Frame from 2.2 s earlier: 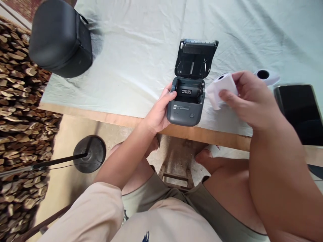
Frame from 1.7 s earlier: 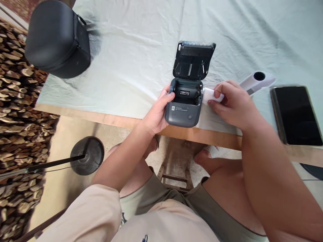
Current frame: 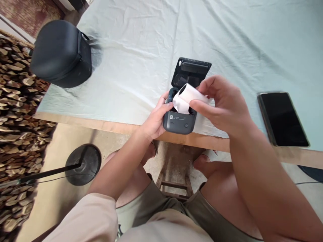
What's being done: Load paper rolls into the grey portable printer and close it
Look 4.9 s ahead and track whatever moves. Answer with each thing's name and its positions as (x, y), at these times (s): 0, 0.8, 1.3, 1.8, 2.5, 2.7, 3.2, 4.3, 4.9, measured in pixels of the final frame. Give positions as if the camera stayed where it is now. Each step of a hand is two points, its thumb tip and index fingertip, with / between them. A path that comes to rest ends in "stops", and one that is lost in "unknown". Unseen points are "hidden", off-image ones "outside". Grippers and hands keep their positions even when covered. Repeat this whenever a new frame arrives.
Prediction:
white paper roll with wide black core: (191, 98) (210, 84) (210, 80) (196, 93) (181, 105) (176, 104) (178, 105) (181, 110) (172, 132)
left hand: (174, 101)/(175, 91) (174, 99)/(176, 92) (175, 100)/(177, 90) (175, 100)/(177, 89) (174, 100)/(176, 92) (174, 101)/(175, 93) (175, 105)/(175, 96) (180, 117)/(176, 93) (172, 106)/(179, 104)
right hand: (192, 103)/(203, 95) (210, 85)/(201, 84) (208, 83)/(222, 72) (191, 98)/(206, 94) (187, 103)/(186, 107) (182, 107)/(180, 112) (182, 113)/(181, 112) (206, 93)/(214, 59) (182, 117)/(193, 89)

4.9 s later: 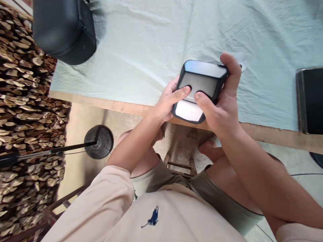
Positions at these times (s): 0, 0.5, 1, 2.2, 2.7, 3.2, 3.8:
grey portable printer: (198, 90) (197, 86) (197, 85) stops
white paper roll with wide black core: (189, 110) (193, 102) (195, 87) hidden (273, 71) (270, 74) (270, 74)
left hand: (189, 79)/(196, 79) (175, 68)/(190, 68) (172, 68)/(192, 68) (181, 70)/(193, 72) (180, 68)/(196, 79) (183, 71)/(195, 75) (183, 71)/(201, 65)
right hand: (200, 93)/(219, 56) (207, 88)/(220, 48) (214, 77)/(236, 45) unknown

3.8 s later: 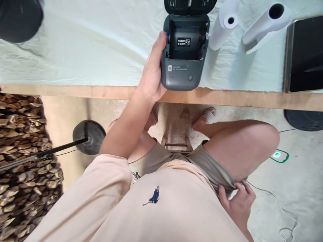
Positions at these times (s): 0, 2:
left hand: (165, 30)/(186, 21) (161, 30)/(187, 9)
right hand: (218, 183)/(237, 178) (237, 149)/(283, 139)

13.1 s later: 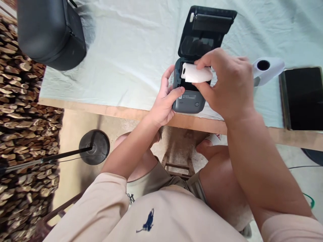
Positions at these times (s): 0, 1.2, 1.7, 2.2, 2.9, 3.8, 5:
grey portable printer: (191, 80) (188, 82) (193, 84) (188, 87) (187, 87) (193, 85) (188, 81)
white paper roll with narrow core: (197, 73) (187, 80) (194, 86) (182, 105) (184, 105) (194, 81) (232, 70)
left hand: (185, 82)/(175, 64) (176, 76)/(177, 67) (189, 97)/(178, 68) (174, 76)/(188, 78) unknown
right hand: (195, 77)/(197, 72) (188, 93)/(188, 95) (240, 58)/(257, 19) (191, 90)/(201, 57) (198, 93)/(202, 53) (228, 49)/(236, 35) (226, 72)/(232, 64)

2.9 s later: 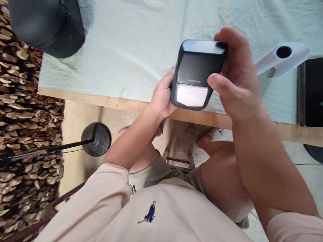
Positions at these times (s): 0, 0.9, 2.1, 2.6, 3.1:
white paper roll with narrow core: (192, 94) (204, 69) (248, 56) (233, 69) (233, 69)
white paper roll with wide black core: (278, 58) (278, 58) (278, 58) (278, 58) (292, 41)
right hand: (210, 81)/(217, 33) (251, 25)/(262, 7) (241, 58)/(248, 49) (233, 78)/(249, 49) (275, 51)/(317, 12)

